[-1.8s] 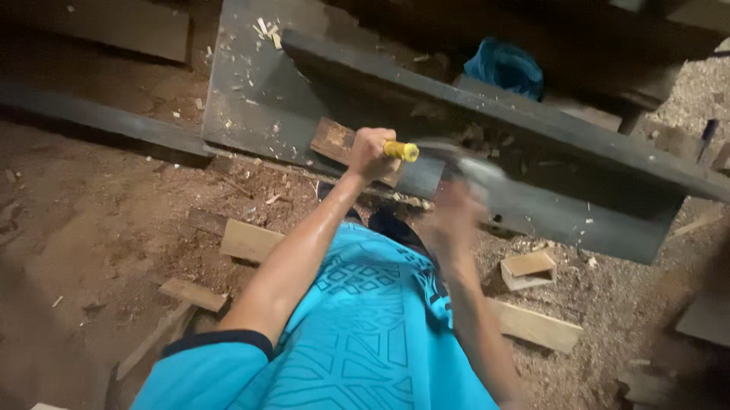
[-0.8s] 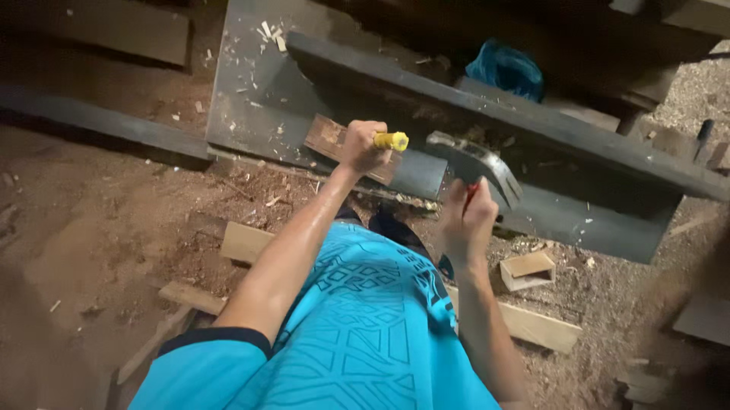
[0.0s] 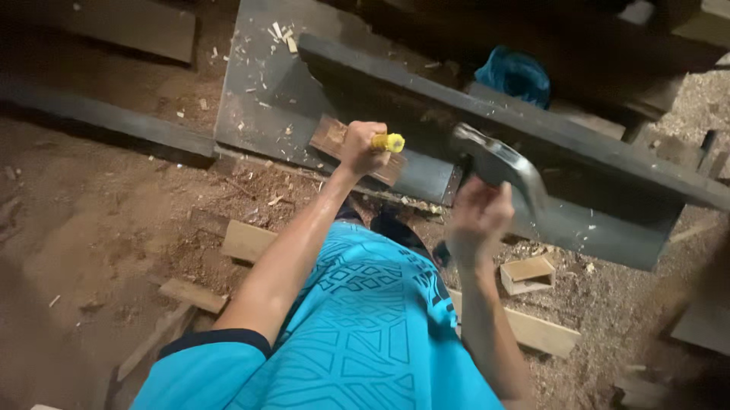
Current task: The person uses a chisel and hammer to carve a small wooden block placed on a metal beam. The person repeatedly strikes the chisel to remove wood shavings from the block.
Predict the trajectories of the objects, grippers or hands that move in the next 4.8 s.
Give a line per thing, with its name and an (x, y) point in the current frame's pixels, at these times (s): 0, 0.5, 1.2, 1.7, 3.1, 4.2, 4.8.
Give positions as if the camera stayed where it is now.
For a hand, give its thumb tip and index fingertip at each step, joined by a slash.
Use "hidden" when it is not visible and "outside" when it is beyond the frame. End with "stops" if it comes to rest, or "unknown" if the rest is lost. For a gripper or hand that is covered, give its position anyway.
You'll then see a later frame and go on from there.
claw hammer with red handle: (495, 166) (438, 165) (460, 173) (454, 165) (445, 169) (448, 175) (521, 188)
right hand: (472, 177)/(461, 183) (444, 182)/(441, 191) (440, 185)/(441, 184) (446, 178)/(441, 177) (440, 194)/(437, 196) (429, 200)/(430, 197) (478, 188)/(468, 189)

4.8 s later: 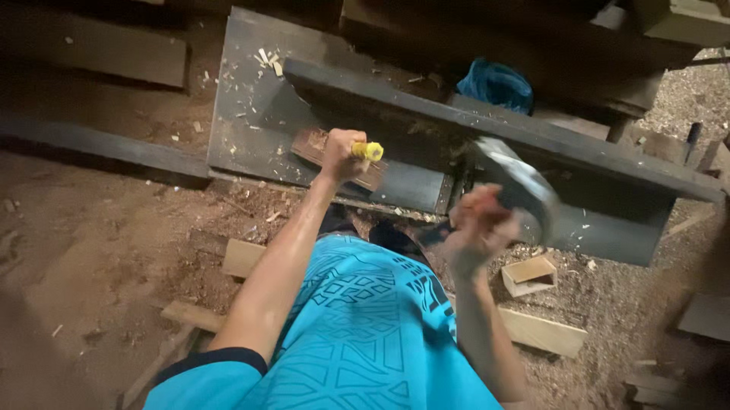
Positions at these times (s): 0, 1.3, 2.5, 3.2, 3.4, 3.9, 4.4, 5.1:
yellow-handled chisel: (363, 149) (358, 146) (363, 139) (357, 138) (354, 136) (353, 141) (349, 132) (362, 142)
claw hammer with red handle: (509, 188) (409, 167) (428, 160) (417, 158) (504, 162) (406, 160) (412, 154) (424, 157)
right hand: (467, 189)/(458, 191) (410, 177)/(410, 181) (419, 180)/(414, 182) (411, 173)/(412, 176) (445, 167)/(439, 171) (412, 172)/(412, 175) (395, 167)/(397, 174) (411, 165)/(412, 172)

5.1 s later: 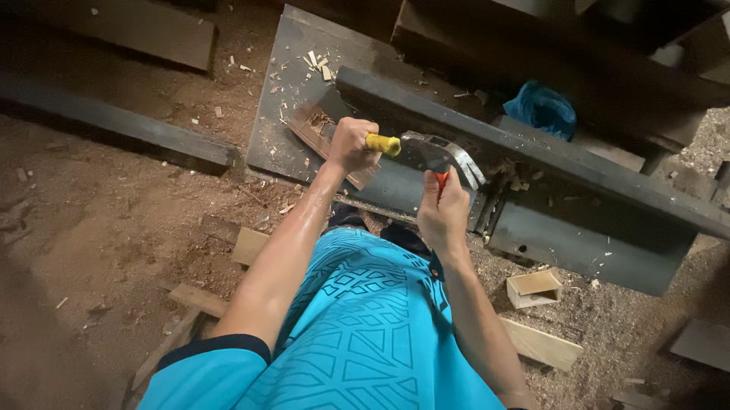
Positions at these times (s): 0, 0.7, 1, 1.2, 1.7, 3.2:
yellow-handled chisel: (378, 142) (358, 172) (347, 170) (329, 163) (327, 146) (380, 137)
claw hammer with red handle: (443, 163) (382, 137) (355, 137) (370, 149) (417, 175) (413, 180)
small reddish-brown wooden block: (332, 147) (325, 137) (328, 128) (349, 144) (388, 170) (404, 176)
left hand: (379, 146)/(368, 143) (358, 160)/(362, 140) (355, 158)/(353, 153) (342, 147)/(345, 150) (352, 143)/(353, 142) (398, 149)/(392, 148)
right hand: (428, 169)/(429, 176) (370, 151)/(383, 141) (350, 150)/(365, 142) (364, 176)/(383, 153) (424, 186)/(428, 177) (412, 191)/(413, 189)

